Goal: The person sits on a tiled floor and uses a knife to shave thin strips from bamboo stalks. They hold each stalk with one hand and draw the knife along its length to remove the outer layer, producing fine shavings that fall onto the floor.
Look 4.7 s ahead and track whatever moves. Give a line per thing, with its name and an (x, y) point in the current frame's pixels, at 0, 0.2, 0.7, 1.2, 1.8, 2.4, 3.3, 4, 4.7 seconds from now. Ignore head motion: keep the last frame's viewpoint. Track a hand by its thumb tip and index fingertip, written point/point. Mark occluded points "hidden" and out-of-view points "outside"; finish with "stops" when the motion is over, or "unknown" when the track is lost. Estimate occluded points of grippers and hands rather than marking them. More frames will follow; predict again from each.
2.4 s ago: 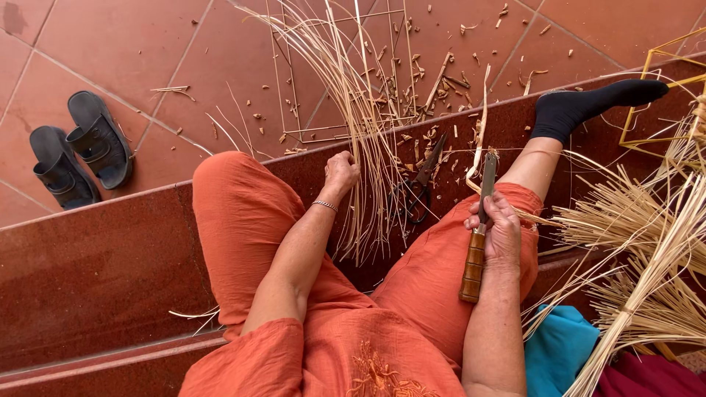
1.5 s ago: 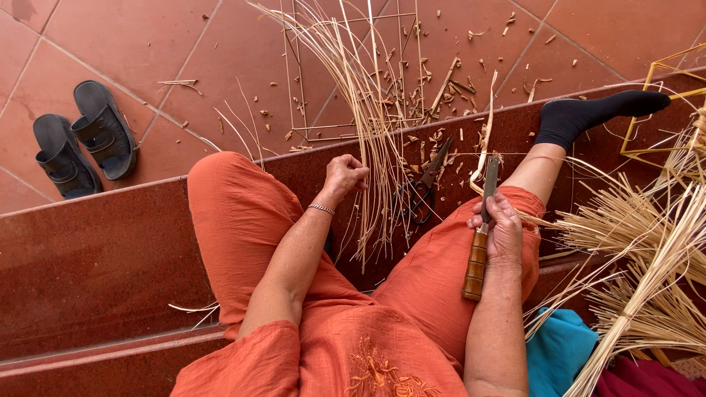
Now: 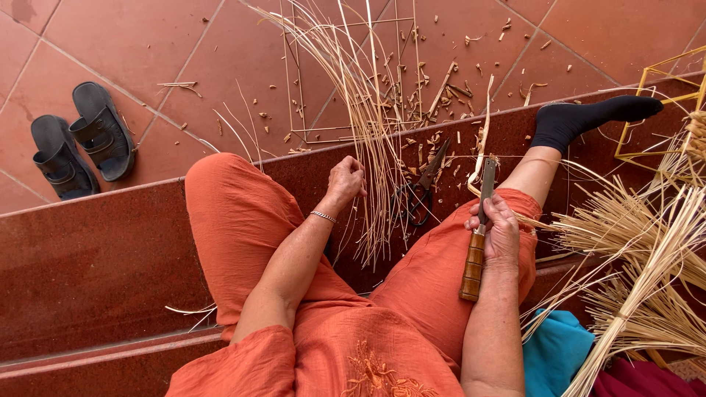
wooden-handled knife: (480, 229) (479, 230) (480, 231) (479, 233) (469, 276) (516, 284) (449, 311) (454, 306) (501, 302)
long thin bamboo strip: (351, 124) (346, 124) (344, 136) (379, 148) (437, 141) (606, 232) (634, 279) (654, 290) (659, 280)
left hand: (365, 164)/(368, 164) (363, 162)/(366, 163) (366, 183)/(368, 182) (378, 227)/(383, 227) (404, 206)/(407, 204) (466, 258)/(473, 253) (434, 269)/(434, 270) (418, 264)/(420, 265) (391, 258)/(397, 261)
right hand: (486, 194)/(484, 185) (487, 194)/(484, 185) (486, 195)/(483, 186) (488, 197)/(483, 186) (486, 247)/(472, 215) (529, 263)/(540, 233) (453, 288)/(449, 268) (461, 281)/(461, 268) (515, 276)/(518, 263)

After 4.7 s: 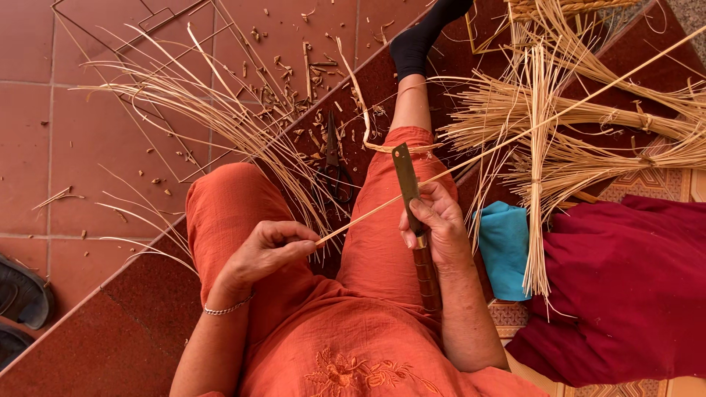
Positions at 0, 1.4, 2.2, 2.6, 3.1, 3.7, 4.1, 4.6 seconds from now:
wooden-handled knife: (417, 228) (405, 224) (384, 235) (397, 222) (380, 228) (382, 231) (404, 218) (395, 221)
long thin bamboo strip: (513, 139) (370, 196) (310, 227) (289, 232) (272, 238) (267, 238) (249, 235) (251, 235)
left hand: (308, 245)/(318, 245) (310, 215)/(321, 225) (326, 217)/(326, 226) (315, 216)/(314, 226) (327, 213)/(331, 216) (324, 211)/(333, 219) (311, 208)/(318, 219) (311, 210)/(319, 218)
right hand: (416, 200)/(414, 188) (405, 193)/(401, 186) (379, 203)/(375, 198) (395, 192)/(393, 188) (374, 199)/(371, 192) (378, 201)/(374, 194) (402, 189)/(400, 182) (390, 192)/(386, 193)

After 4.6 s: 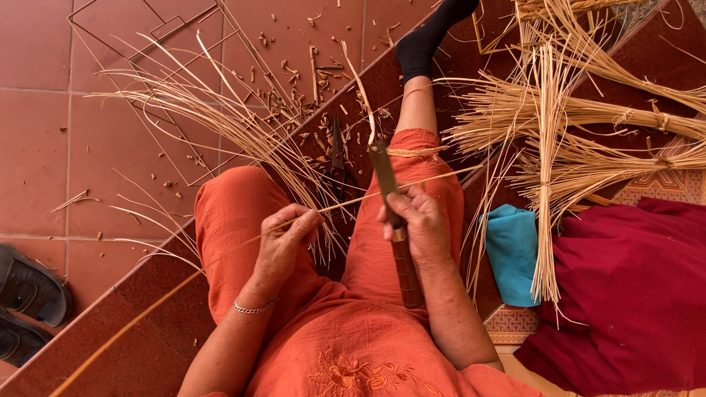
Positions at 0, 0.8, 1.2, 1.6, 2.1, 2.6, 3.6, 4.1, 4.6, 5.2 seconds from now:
wooden-handled knife: (397, 225) (442, 214) (477, 210) (391, 233) (419, 217) (418, 216) (352, 263) (376, 239) (360, 254) (386, 231)
long thin bamboo strip: (254, 239) (229, 239) (230, 224) (250, 241) (291, 253) (301, 249) (317, 244) (322, 246) (321, 246) (311, 251)
left hand: (312, 215)/(320, 222) (293, 213)/(302, 221) (264, 203)/(273, 209) (310, 216)/(321, 222) (333, 246)/(329, 235) (329, 234)/(326, 229) (319, 245)/(315, 238) (319, 253)/(315, 249) (321, 251)/(319, 246) (306, 259)/(306, 254)
right hand: (392, 196)/(388, 197) (446, 185)/(439, 181) (483, 182)/(475, 174) (385, 207)/(373, 188) (420, 187)/(408, 177) (421, 187)/(409, 174) (340, 242)/(329, 233) (368, 215)/(362, 214) (350, 232)/(343, 228) (381, 206)/(377, 202)

